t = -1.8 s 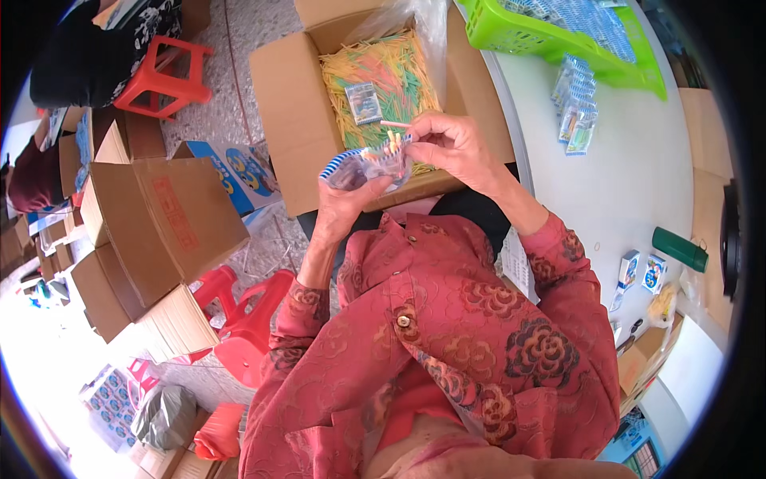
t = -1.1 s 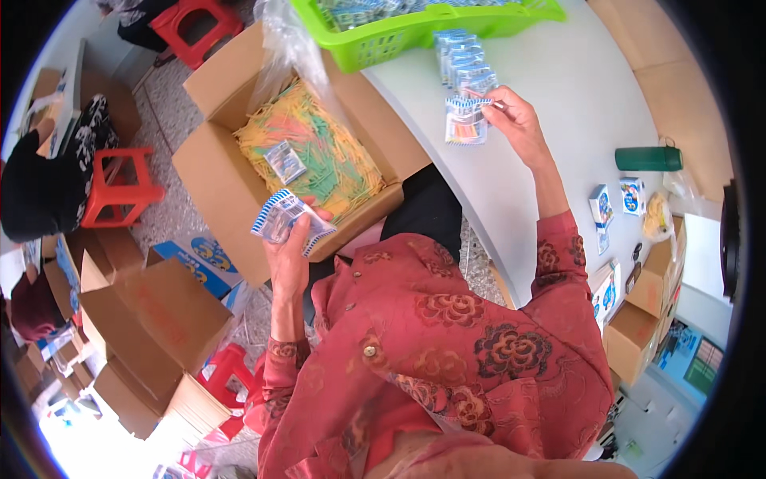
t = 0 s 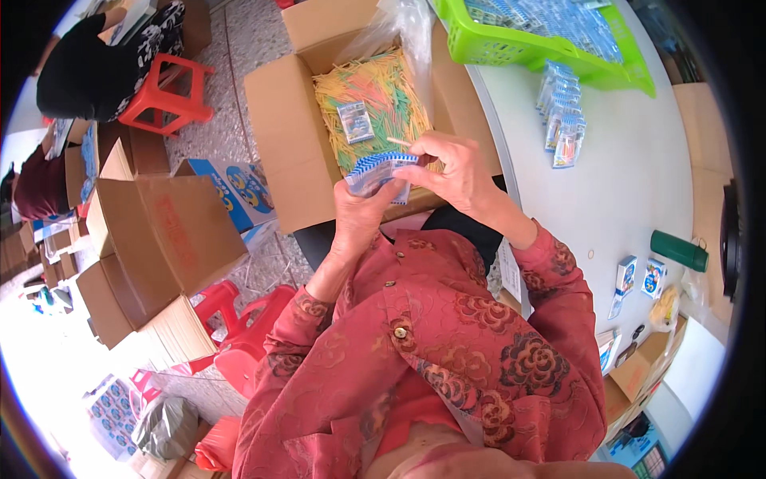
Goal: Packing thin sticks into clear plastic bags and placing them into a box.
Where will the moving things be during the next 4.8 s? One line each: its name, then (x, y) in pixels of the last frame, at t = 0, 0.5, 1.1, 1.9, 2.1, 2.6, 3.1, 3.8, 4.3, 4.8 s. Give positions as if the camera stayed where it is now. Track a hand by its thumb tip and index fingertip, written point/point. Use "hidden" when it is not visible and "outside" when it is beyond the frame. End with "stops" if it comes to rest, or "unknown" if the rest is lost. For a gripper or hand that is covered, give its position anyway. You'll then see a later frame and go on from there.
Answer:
stack of blue-edged clear bags: (376, 175) (350, 180) (346, 186) (303, 183) (292, 185) (292, 191) (296, 187) (299, 188) (309, 194) (327, 198)
blue-edged clear bag: hidden (383, 197) (375, 191) (333, 180) (323, 180) (321, 185) (325, 181) (329, 182) (340, 189) (353, 197)
single pale stick: (400, 141) (369, 147) (366, 151) hidden hidden hidden hidden hidden hidden hidden
bunch of mixed-color sticks: hidden hidden hidden hidden hidden hidden hidden hidden (406, 169) (398, 131)
left hand: (398, 181)/(395, 164) (374, 189)/(372, 169) (376, 195)/(373, 176) (336, 183)/(319, 163) (326, 187)/(308, 169) (325, 193)/(308, 175) (327, 189)/(313, 171) (331, 191)/(316, 173) (340, 198)/(326, 178) (354, 201)/(345, 190)
right hand: (404, 174)/(414, 159) (385, 171)/(387, 162) (385, 175)/(386, 162) (406, 123)/(397, 110) (398, 128)/(393, 128) (409, 120)/(413, 127) (387, 133)/(399, 128) (396, 131)/(401, 129) (401, 173)/(406, 172) (389, 139)/(391, 137)

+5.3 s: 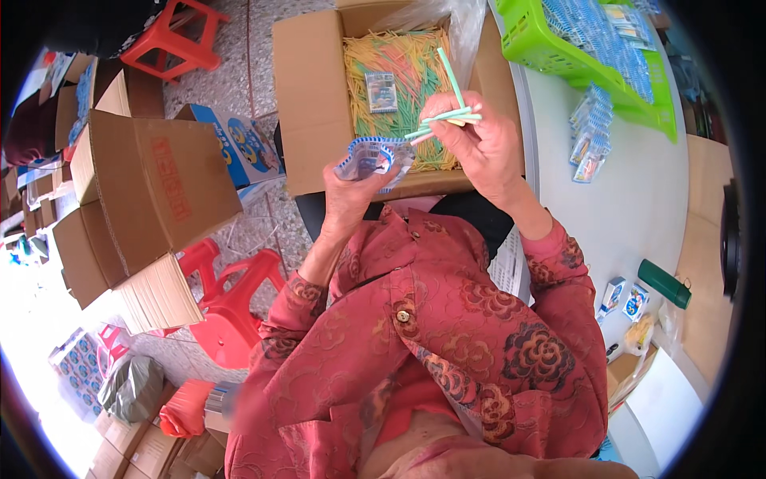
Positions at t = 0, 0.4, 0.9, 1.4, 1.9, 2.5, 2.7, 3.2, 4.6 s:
stack of blue-edged clear bags: (365, 160) (367, 156) (373, 158) (378, 156) (378, 154) (380, 139) (380, 133) (379, 138) (369, 137)
blue-edged clear bag: (394, 164) (395, 159) (398, 164) (407, 160) (401, 164) (414, 144) stops
bunch of mixed-color sticks: (444, 119) (430, 157) (431, 169) (444, 137) (434, 159) (425, 104) (423, 97) (432, 106) (431, 112)
left hand: (390, 167)/(386, 158) (398, 168)/(389, 148) (402, 171)/(395, 153) (406, 171)/(399, 153) (407, 175)/(399, 154) (411, 151)/(404, 132) (408, 147)/(404, 125) (406, 153)/(401, 130) (401, 147)/(399, 129)
right hand: (435, 126)/(433, 116) (433, 156)/(426, 144) (428, 174)/(420, 163) (430, 146)/(428, 134) (426, 172)/(418, 159) (429, 112)/(419, 104) (435, 100)/(408, 94) (446, 92)/(408, 89) (460, 83)/(425, 78)

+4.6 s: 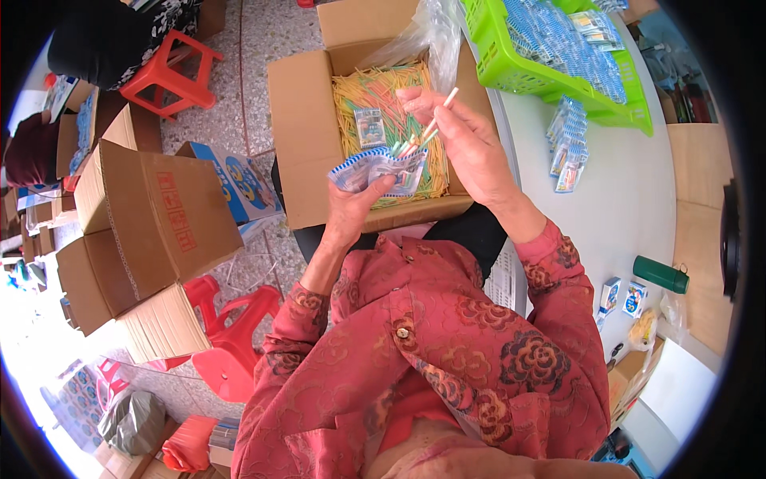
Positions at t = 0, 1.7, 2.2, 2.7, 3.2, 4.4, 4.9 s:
stack of blue-edged clear bags: (361, 170) (324, 170) (309, 179) (321, 175) (342, 171) (345, 169) (356, 172)
blue-edged clear bag: (406, 171) (365, 167) (355, 173) (368, 172) (387, 171) (414, 145) (474, 142)
bunch of mixed-color sticks: (415, 143) (362, 146) (349, 152) (363, 150) hidden hidden hidden
left hand: (391, 178)/(389, 161) (357, 174)/(351, 154) (342, 179)/(332, 159) (353, 178)/(344, 159) (373, 179)/(366, 161) (344, 161)/(363, 157) (351, 160)/(368, 161)
right hand: (438, 114)/(408, 113) (394, 119)/(378, 112) (399, 163)/(392, 159) (398, 158)/(398, 157) (403, 133)/(399, 126) (445, 125)/(430, 121) (500, 119)/(486, 121)

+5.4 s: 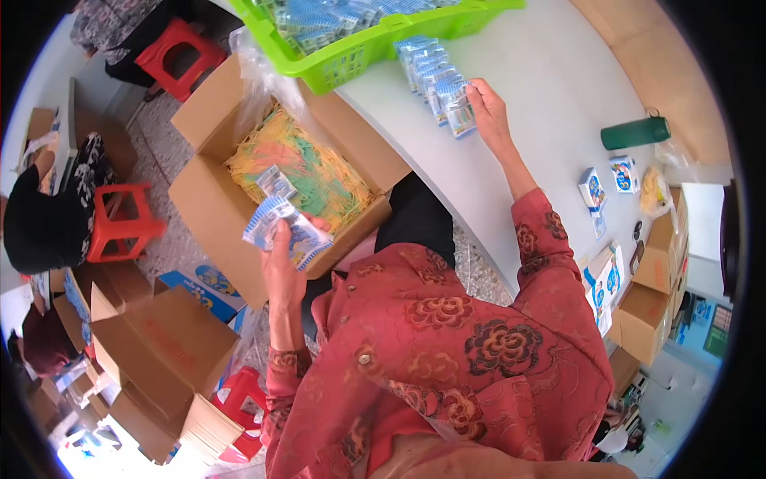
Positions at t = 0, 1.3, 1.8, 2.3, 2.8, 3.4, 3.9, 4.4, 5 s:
stack of blue-edged clear bags: (285, 231) (260, 245) (256, 246) (218, 254) (203, 280) (213, 292) (217, 281) (220, 284) (234, 289)
blue-edged clear bag: (457, 108) (461, 135) stops
blue-edged clear bag: hidden (287, 241) (284, 245) (246, 238) (224, 252) (239, 264) (243, 253) (246, 255) (263, 259)
left hand: (280, 221)/(299, 214) (284, 240)/(273, 227) (279, 238)/(266, 230) (245, 240)/(231, 232) (228, 261)/(206, 257) (237, 271)/(219, 270) (241, 262)/(225, 260) (244, 266)/(227, 262) (259, 272)/(242, 269)
right hand: (471, 90)/(467, 89) (280, 225)/(275, 210) (279, 235)/(267, 228) (229, 236)/(226, 226) (294, 173)/(296, 172) (315, 174)/(319, 169) (314, 173)/(314, 168) (320, 172)/(323, 167) (351, 226)/(353, 220)

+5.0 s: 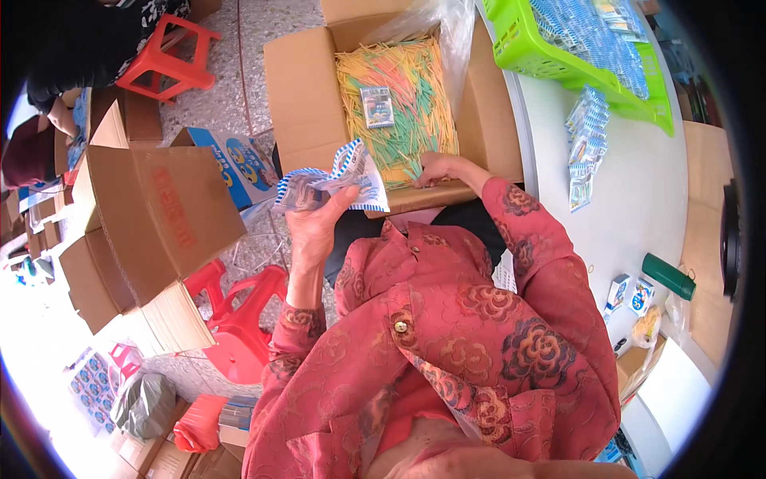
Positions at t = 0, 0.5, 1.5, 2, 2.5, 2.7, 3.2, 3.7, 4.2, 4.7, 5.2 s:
stack of blue-edged clear bags: (306, 192) (341, 180) (357, 180) (355, 173) (375, 177) (360, 167) (378, 171) (379, 172) (376, 173) (380, 173) (379, 167)
blue-edged clear bag: (361, 178) (388, 180) (395, 192) (390, 188) (409, 186) (394, 180) (408, 172) stops
bunch of mostly green sticks: (419, 177) (453, 108) (432, 157) (425, 157) (427, 165) (416, 166) (460, 144) (435, 138) (443, 135) (430, 144) (415, 151)
left hand: (349, 189)/(329, 176) (378, 187)/(367, 176) (392, 192)/(380, 177) (392, 188)/(381, 171) (397, 183)/(396, 171) (382, 175)/(384, 163) (394, 181)/(389, 171) (397, 181)/(394, 172) (399, 183)/(393, 171) (397, 182)/(391, 174) (402, 177)/(397, 166)
right hand: (416, 188)/(420, 183) (431, 121)/(429, 125) (419, 173)/(408, 161) (425, 173)/(410, 155) (422, 175)/(413, 157) (415, 177)/(403, 158) (446, 169)/(439, 167) (418, 161)/(412, 161) (423, 157)/(419, 156) (417, 156)/(417, 151) (424, 144)/(405, 137)

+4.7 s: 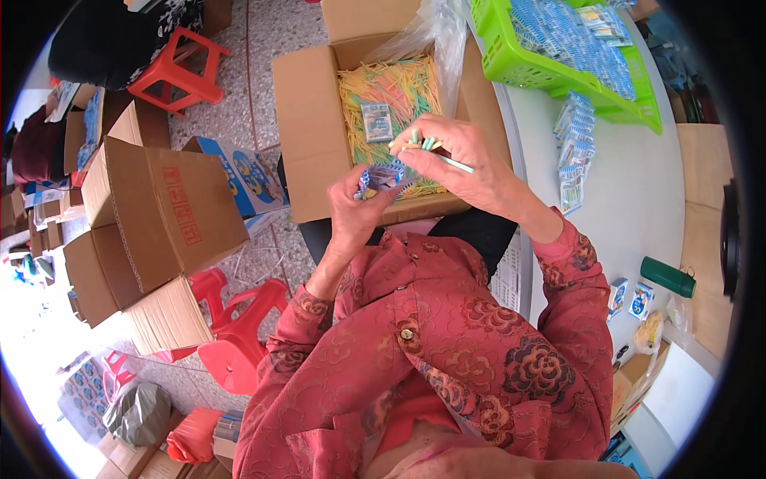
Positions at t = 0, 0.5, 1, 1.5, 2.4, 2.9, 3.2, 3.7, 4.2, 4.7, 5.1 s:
stack of blue-edged clear bags: (376, 178) (375, 172) (370, 173) (353, 169) (298, 186) (312, 177) (327, 175) (347, 181) (342, 182) (344, 172) (347, 165)
blue-edged clear bag: (405, 180) (404, 175) (404, 179) (386, 175) (340, 176) (357, 169) (365, 173) (381, 179) (385, 179) (416, 153) (509, 161)
bunch of mostly green sticks: (419, 145) (405, 149) (400, 158) (385, 142) (324, 163) (341, 156) (358, 155) (376, 161) (381, 162) hidden hidden
single green stick: hidden hidden hidden hidden hidden hidden (416, 101) (391, 135) (387, 154) hidden hidden
left hand: (392, 187)/(387, 179) (396, 181)/(392, 171) (395, 180)/(391, 168) (381, 172)/(374, 162) (335, 179)/(323, 171) (348, 175)/(337, 166) (359, 177)/(352, 169) (376, 185)/(369, 176) (375, 186)/(370, 176) (377, 176)/(374, 165) (368, 163)/(367, 153)
right hand: (407, 156)/(408, 152) (412, 142)/(396, 139) (408, 159)/(377, 140) (403, 163)/(385, 145) (400, 140)/(402, 139) (409, 148)/(414, 142) (413, 106)/(410, 107) (390, 153)/(394, 144) (407, 152)/(388, 130) (438, 139)/(427, 127) (527, 147)/(522, 139)

